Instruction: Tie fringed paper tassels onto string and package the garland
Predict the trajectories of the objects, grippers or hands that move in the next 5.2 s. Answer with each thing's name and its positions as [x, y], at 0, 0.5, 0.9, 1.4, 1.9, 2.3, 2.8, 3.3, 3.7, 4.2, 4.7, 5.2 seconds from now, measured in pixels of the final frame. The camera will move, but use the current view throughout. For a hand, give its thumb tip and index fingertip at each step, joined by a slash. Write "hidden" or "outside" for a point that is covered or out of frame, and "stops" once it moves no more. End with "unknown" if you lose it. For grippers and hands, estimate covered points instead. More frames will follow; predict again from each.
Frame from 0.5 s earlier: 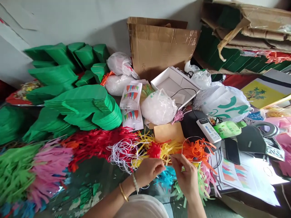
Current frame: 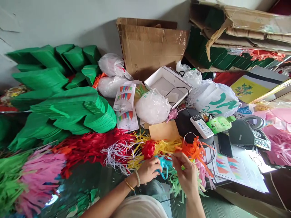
white garland string: [172, 156] [169, 155] [166, 152] [170, 150] [171, 150] [170, 149] [169, 149] [168, 153] [168, 153] [170, 153] [145, 154] [141, 158]
blue paper tassel: [164, 166] [140, 154] [118, 193] hidden [125, 193] [131, 185] [132, 179] [134, 193] [138, 192] [141, 180] [146, 175] [158, 184]
left hand: [159, 171]/[160, 172] [126, 144]/[128, 140] [141, 154]/[140, 153] [145, 158]/[148, 159] [147, 159]/[147, 160] [149, 160]/[148, 163] [145, 162]/[149, 164] [150, 173]/[155, 175] [148, 173]/[153, 175] [146, 161]/[149, 162] [125, 146]/[127, 147] [119, 156]/[122, 156]
right hand: [173, 157]/[172, 161] [171, 153]/[170, 155] [153, 157]/[152, 161] [150, 155]/[148, 160] [151, 157]/[148, 160] [151, 159]/[147, 158] [152, 164]/[151, 163] [153, 173]/[155, 170] [152, 174]/[154, 174] [149, 167]/[149, 160] [154, 163]/[155, 157] [158, 166]/[159, 158]

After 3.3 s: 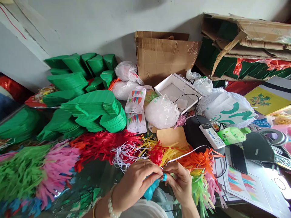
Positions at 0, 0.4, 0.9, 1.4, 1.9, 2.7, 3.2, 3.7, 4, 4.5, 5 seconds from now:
white garland string: [178, 157] [178, 158] [180, 158] [155, 156] [151, 160] [182, 165] [182, 161] [155, 159] [168, 158] [166, 158] [163, 160]
blue paper tassel: [152, 187] [153, 188] [154, 179] [157, 176] [167, 188] [170, 194] stops
red paper tassel: [156, 154] [156, 154] [156, 154] [156, 154] [156, 154] [160, 146] [141, 141] [151, 167] [151, 170] [157, 165] [160, 178]
left hand: [160, 175]/[166, 178] [159, 175]/[163, 178] [156, 163]/[158, 165] [138, 146]/[139, 147] [133, 154]/[135, 155] [156, 156]/[160, 160] [141, 145]/[142, 142] [150, 157]/[150, 150] [146, 154]/[145, 154] [156, 157]/[156, 160] [160, 165]/[161, 171]
right hand: [162, 176]/[164, 174] [162, 176]/[164, 177] [159, 170]/[159, 163] [163, 166]/[164, 161] [167, 170]/[167, 162] [200, 163]/[201, 164] [189, 161]/[188, 162] [157, 161]/[157, 165] [172, 155]/[171, 159] [168, 159]/[167, 163] [164, 161]/[164, 167]

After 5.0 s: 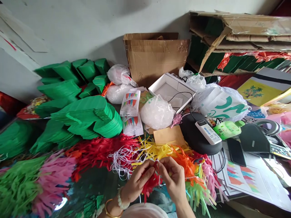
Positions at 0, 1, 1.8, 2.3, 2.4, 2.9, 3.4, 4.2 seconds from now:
white garland string: [158, 162] [155, 177] [156, 169] [157, 173] [157, 174] [158, 175] [152, 176] [147, 171]
red paper tassel: [151, 182] [147, 185] [149, 170] [146, 179] [147, 178] [149, 178] [148, 179] [143, 188]
left hand: [155, 168]/[156, 174] [154, 169]/[157, 172] [154, 166]/[155, 164] [151, 163]/[153, 162] [148, 162]/[151, 160] [152, 163]/[154, 169] [152, 164]/[155, 166] [145, 169]/[146, 174]
right hand: [158, 164]/[159, 169] [157, 165]/[158, 165] [157, 170]/[152, 150] [159, 163]/[160, 170] [158, 163]/[159, 170] [157, 164]/[156, 167] [155, 166]/[153, 167] [147, 175]/[144, 171]

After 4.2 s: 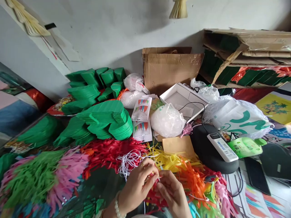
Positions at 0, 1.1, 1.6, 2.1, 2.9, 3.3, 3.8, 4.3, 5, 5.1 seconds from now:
white garland string: [160, 178] hidden [168, 166] [165, 174] [166, 183] [166, 190] [168, 179] [131, 162] [176, 177] [185, 177]
red paper tassel: [156, 195] [162, 184] stops
pink paper tassel: [187, 130] [188, 127] [163, 179] [159, 182] [165, 180] [167, 180] [158, 197] [169, 201] [182, 209] [182, 209]
left hand: [158, 176]/[158, 181] [184, 138]/[188, 136] [159, 156]/[162, 164] [159, 167]/[163, 165] [163, 174]/[168, 178] [163, 175]/[167, 174] [165, 181]/[170, 186] [83, 135]/[81, 137] [157, 168]/[157, 170] [155, 165]/[155, 167]

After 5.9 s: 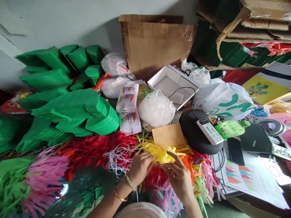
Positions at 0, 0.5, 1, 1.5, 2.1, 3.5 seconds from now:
white garland string: [165, 167] [160, 169] [159, 164] [161, 167] [158, 165] [154, 169]
yellow paper tassel: [161, 154] [156, 179] [157, 195] [159, 197] [155, 189] [149, 181]
left hand: [151, 161]/[156, 161] [156, 166]/[155, 168] [157, 171]/[155, 173] [156, 172]/[158, 174] [158, 173]/[155, 175] [154, 169]/[154, 169]
right hand: [166, 166]/[164, 170] [158, 176]/[157, 180] [160, 167]/[157, 168] [162, 169]/[159, 173] [159, 169]/[156, 167] [156, 173]/[153, 151]

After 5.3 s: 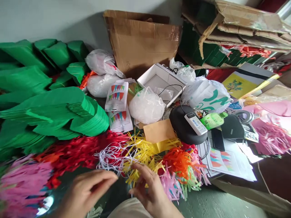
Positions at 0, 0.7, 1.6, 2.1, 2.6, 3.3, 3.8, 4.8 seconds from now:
white garland string: [127, 160] [160, 163] hidden hidden [156, 134] [134, 168] [134, 166] [140, 163]
tan cardboard card: [159, 131] [162, 135] [160, 141] stops
light green paper tassel: [135, 90] [135, 90] [135, 90] [136, 87] [130, 95] [133, 167] [119, 205] [131, 181]
left hand: [119, 183]/[122, 183] [154, 138]/[153, 139] [147, 144]/[145, 151] [138, 92]/[140, 91] [131, 102]/[130, 106] [126, 162]/[132, 159] [127, 165]/[132, 174] [136, 169]/[140, 167]
right hand: [133, 188]/[133, 166] [150, 177]/[151, 182] unknown

